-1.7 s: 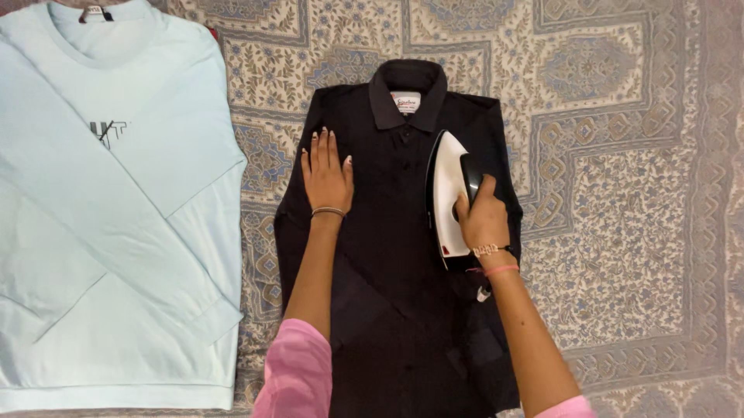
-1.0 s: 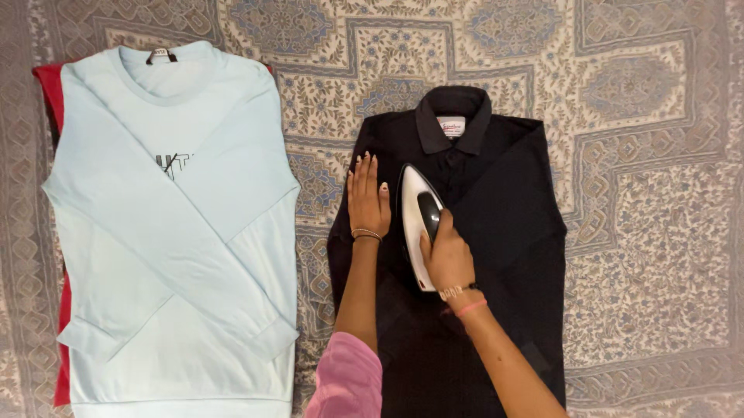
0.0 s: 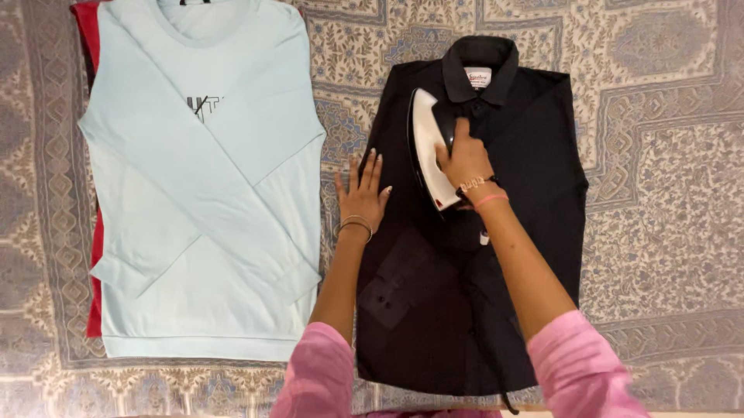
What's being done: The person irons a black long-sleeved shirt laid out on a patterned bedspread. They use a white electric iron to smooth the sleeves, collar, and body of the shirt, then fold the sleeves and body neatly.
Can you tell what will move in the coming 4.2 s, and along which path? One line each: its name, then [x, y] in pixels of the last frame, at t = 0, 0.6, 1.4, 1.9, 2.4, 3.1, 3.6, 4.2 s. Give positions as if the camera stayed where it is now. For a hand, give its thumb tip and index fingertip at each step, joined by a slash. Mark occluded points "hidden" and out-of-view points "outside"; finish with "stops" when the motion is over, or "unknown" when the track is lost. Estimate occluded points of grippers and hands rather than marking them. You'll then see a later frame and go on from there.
white and black electric iron: [436, 151] [425, 179] [531, 275] [553, 309] [565, 342] [506, 363] [448, 367] [424, 384]
left hand: [389, 188]/[379, 158] [398, 213]/[377, 185] [525, 342]/[515, 342] [529, 332]/[520, 339] [503, 330]/[497, 304] [439, 355]/[424, 327] [355, 350]/[341, 354] [345, 359]/[338, 354]
right hand: [437, 148]/[458, 126] [431, 176]/[446, 153] [535, 275]/[545, 249] [558, 313]/[570, 288] [570, 350]/[580, 325] [517, 376]/[522, 355] [453, 387]/[458, 369] [426, 410]/[431, 386]

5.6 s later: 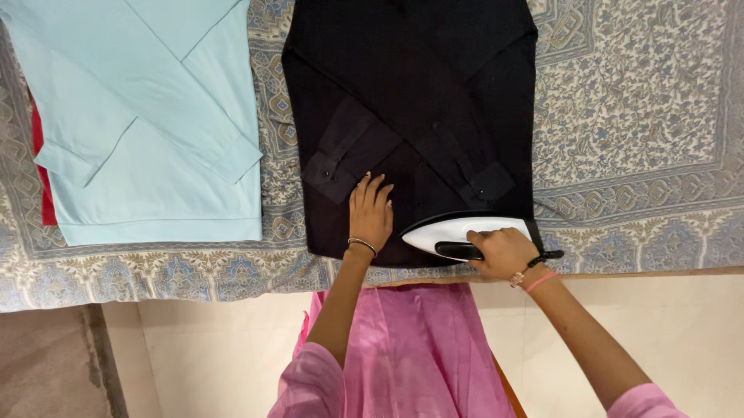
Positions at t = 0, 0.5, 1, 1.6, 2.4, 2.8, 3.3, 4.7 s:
white and black electric iron: [468, 238] [405, 219] [352, 161] [322, 148] [326, 144] [358, 206] [488, 107] outside
left hand: [389, 204]/[389, 185] [338, 185]/[320, 154] [327, 182]/[294, 159] [328, 186]/[289, 162] [315, 184]/[291, 160] [315, 187]/[288, 161] [435, 105]/[433, 69] [420, 31]/outside
right hand: [470, 263]/[472, 241] [418, 230]/[430, 217] [345, 166]/[365, 155] [319, 154]/[340, 139] [323, 145]/[348, 141] [361, 207]/[382, 200] [502, 90]/[526, 101] outside

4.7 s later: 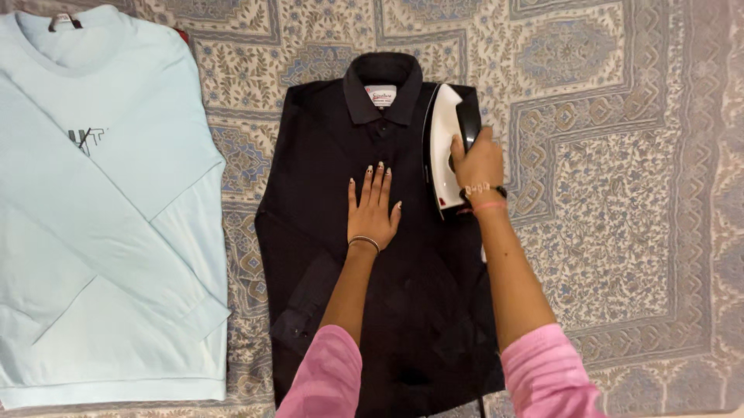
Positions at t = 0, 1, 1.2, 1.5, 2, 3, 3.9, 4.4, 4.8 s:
white and black electric iron: [451, 149] [331, 182] [310, 136] [312, 204] [300, 159] [444, 138] [474, 259] [495, 309] [478, 349]
left hand: [399, 202]/[387, 171] [299, 147]/[290, 115] [300, 150]/[289, 119] [296, 150]/[287, 118] [300, 186]/[285, 155] [385, 214]/[369, 185] [385, 232]/[369, 201] [404, 372]/[399, 312] [422, 382]/[408, 335]
right hand: [454, 139]/[482, 136] [343, 191]/[369, 190] [324, 133]/[354, 133] [329, 211]/[357, 205] [316, 151]/[345, 148] [454, 123]/[480, 128] [472, 251]/[493, 243] [487, 289]/[508, 281] [474, 331]/[495, 315]

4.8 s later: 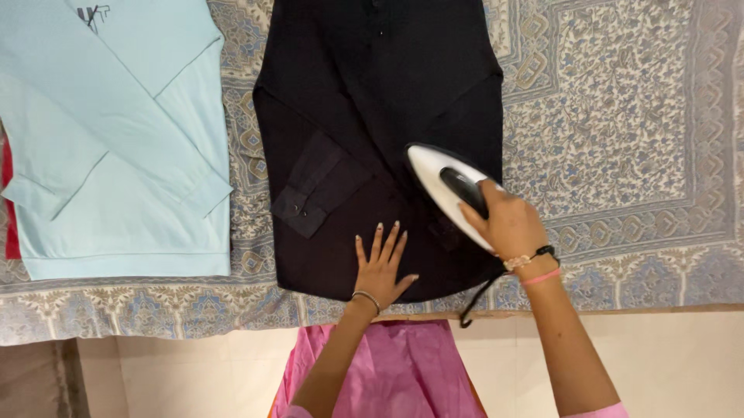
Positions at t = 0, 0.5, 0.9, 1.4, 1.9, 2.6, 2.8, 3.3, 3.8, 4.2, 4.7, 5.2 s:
white and black electric iron: [456, 196] [500, 199] [402, 231] [421, 278] [458, 238] [676, 96] [705, 87] [702, 46] [700, 110] stops
left hand: [417, 277]/[403, 230] [463, 246]/[462, 206] [392, 262]/[365, 229] [394, 274]/[353, 232] [420, 239]/[406, 213] [586, 105]/[579, 101] [589, 98]/[583, 82] [596, 69]/[584, 50] [466, 134]/[427, 153] [371, 203]/[359, 215] [352, 203]/[345, 213] [354, 190]/[347, 200]
right hand: [461, 203]/[484, 188] [495, 205]/[522, 196] [415, 227]/[432, 211] [434, 281]/[442, 260] [469, 224]/[478, 204] [559, 120]/[583, 103] [576, 102]/[601, 80] [566, 79]/[595, 54] [485, 135]/[480, 166] [413, 190]/[411, 224] [392, 190]/[390, 231] [391, 174]/[397, 214]

